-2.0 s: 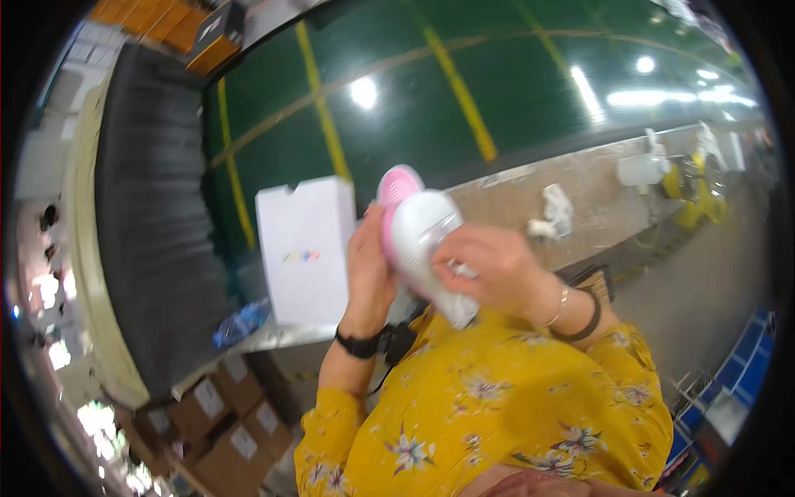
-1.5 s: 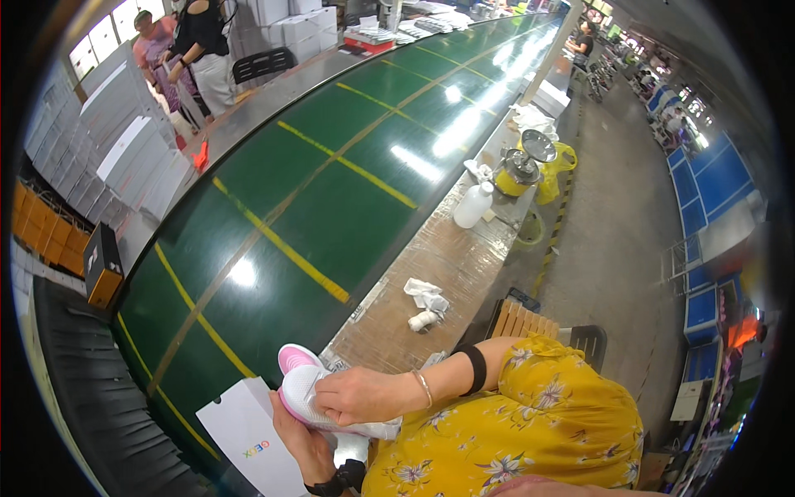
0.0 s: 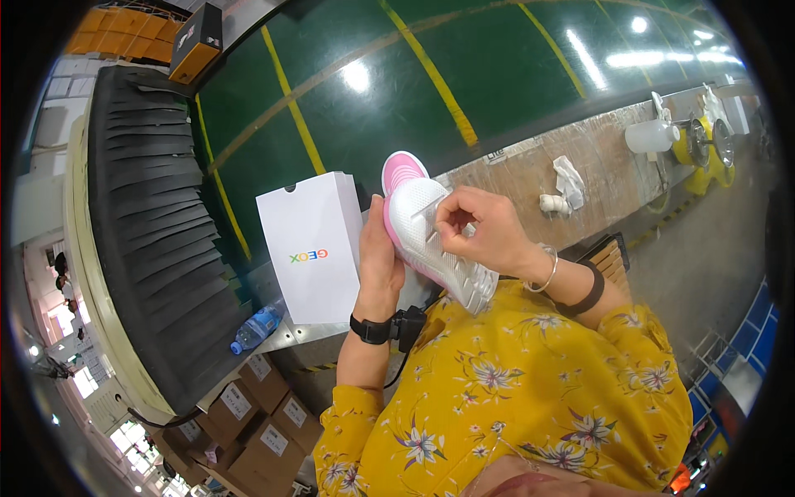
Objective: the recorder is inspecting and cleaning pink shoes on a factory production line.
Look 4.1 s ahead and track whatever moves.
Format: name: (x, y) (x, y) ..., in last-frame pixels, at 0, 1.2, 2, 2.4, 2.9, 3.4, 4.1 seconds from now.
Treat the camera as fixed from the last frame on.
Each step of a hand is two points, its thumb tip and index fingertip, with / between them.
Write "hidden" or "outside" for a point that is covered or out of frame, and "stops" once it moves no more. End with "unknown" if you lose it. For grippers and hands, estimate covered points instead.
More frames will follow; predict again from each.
pink sneaker with white sole: (435, 242) (435, 240) (434, 240) (433, 239) (434, 238) (428, 233) (305, 309)
pink sneaker with white sole: (404, 175) (404, 175) (404, 175) (404, 175) (404, 175) (404, 175) (414, 208)
left hand: (370, 197)/(401, 194) (365, 197)/(396, 191) (365, 200)/(392, 191) (365, 199)/(392, 191) (367, 196)/(394, 189) (366, 194)/(397, 187) (269, 322)/(261, 300)
right hand: (446, 229)/(447, 221) (462, 203)/(445, 198) (464, 198)/(447, 179) (476, 174)/(450, 165) (491, 170)/(484, 135) (454, 240)/(427, 233) (444, 249)/(443, 204)

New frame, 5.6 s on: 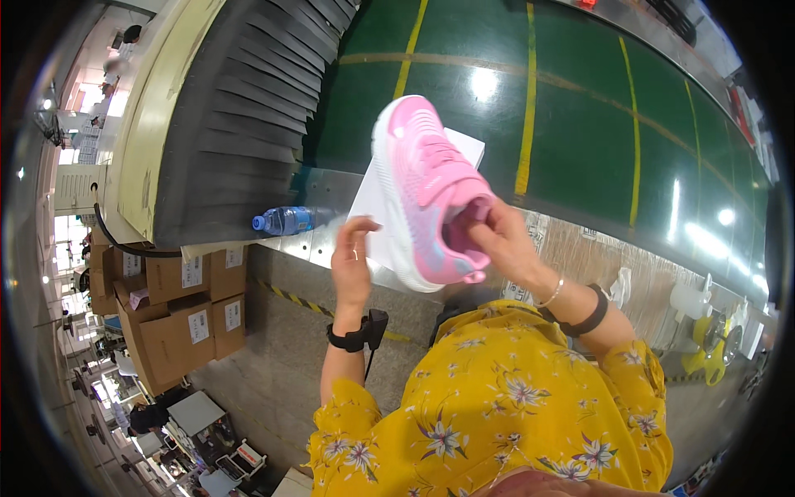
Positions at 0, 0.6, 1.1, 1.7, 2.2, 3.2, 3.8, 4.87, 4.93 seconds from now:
pink sneaker with white sole: hidden (374, 203) (373, 200) (422, 216) (424, 212) (427, 110) (400, 54) hidden hidden
pink sneaker with white sole: (431, 190) (420, 189) (419, 190) (387, 160) (382, 194) (378, 113) (358, 58) hidden hidden
white GEOX shoebox: (416, 199) (416, 199) (416, 199) (416, 199) (416, 199) (407, 117) (387, 59) (297, 56) hidden
left hand: (367, 236)/(367, 221) (368, 229)/(351, 206) (389, 226)/(399, 221) (401, 186)/(384, 184) (368, 178)/(351, 168) (396, 156)/(407, 162) (457, 101)/(463, 84) (294, 67)/(287, 60) (309, 70)/(299, 66)
right hand: (468, 224)/(456, 207) (471, 228)/(460, 211) (510, 241)/(503, 234) (534, 249)/(529, 246) (536, 239)/(530, 240) (535, 255)/(533, 248) (530, 268)/(528, 261) (542, 300)/(544, 299) (539, 297)/(541, 296)

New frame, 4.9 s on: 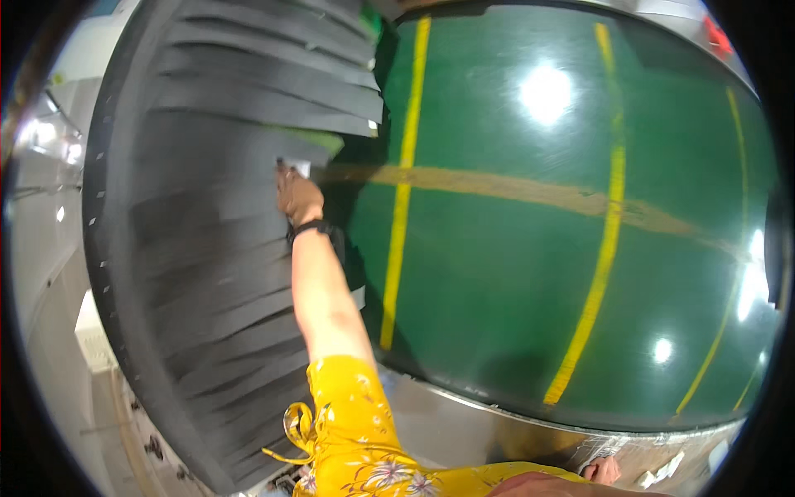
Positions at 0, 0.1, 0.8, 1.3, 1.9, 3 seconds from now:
left hand: (303, 180)/(292, 166) (325, 180)/(311, 171) (528, 442)/(547, 430) (512, 423)/(531, 410) (532, 428)/(549, 423) (527, 434)/(547, 427)
right hand: (598, 463)/(599, 464) (596, 463)/(597, 464) (578, 447)/(583, 442) (573, 447)/(579, 442) (586, 439)/(592, 437) (570, 493)/(580, 494)

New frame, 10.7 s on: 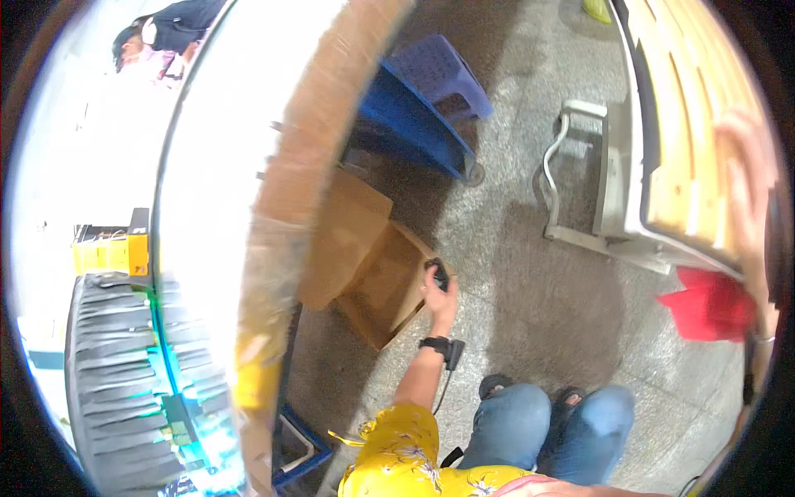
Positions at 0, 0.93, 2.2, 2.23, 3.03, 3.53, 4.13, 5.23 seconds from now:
black plastic case: (437, 273) (167, 330) (68, 313) stops
small black battery module: hidden hidden (41, 250) (39, 251) (34, 186) hidden hidden hidden
left hand: (455, 277)/(434, 266) (189, 352)/(158, 323) (57, 260)/(69, 239) (53, 258)/(64, 237) (37, 215)/(38, 210) unknown
right hand: (736, 159)/(726, 120) (706, 177)/(697, 134) unknown

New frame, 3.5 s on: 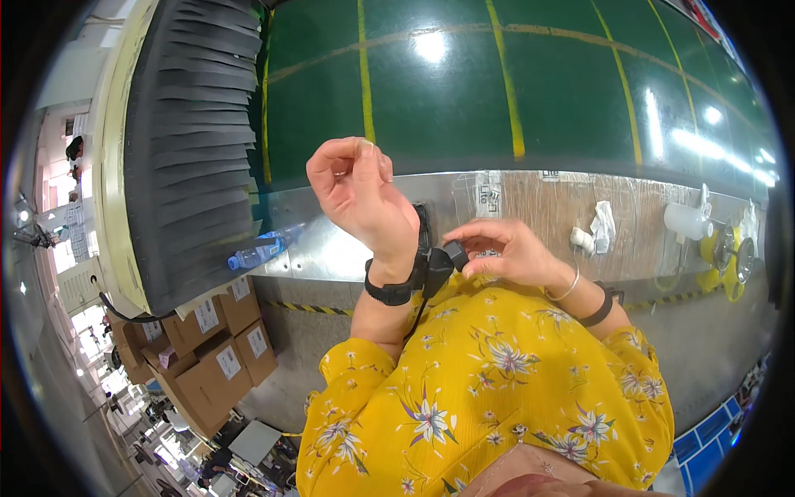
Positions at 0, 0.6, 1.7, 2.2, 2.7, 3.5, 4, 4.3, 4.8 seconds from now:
small black battery module: (456, 255) (462, 261) (471, 271) (481, 276) (487, 281) (486, 284) (480, 271) (478, 280) (476, 279)
left hand: (364, 147)/(351, 145) (412, 161)/(386, 155) (425, 156)/(408, 146) (468, 161)/(458, 150) (463, 161)/(455, 152) (468, 162)/(459, 155) (460, 165)/(455, 160) (460, 167)/(456, 162) (461, 172)/(458, 167)
right hand: (464, 274)/(447, 238) (474, 280)/(453, 245) (480, 289)/(463, 258) (488, 285)/(473, 263) (499, 297)/(484, 273) (489, 304)/(481, 272) (483, 288)/(476, 259) (482, 283)/(471, 268) (486, 281)/(469, 265)

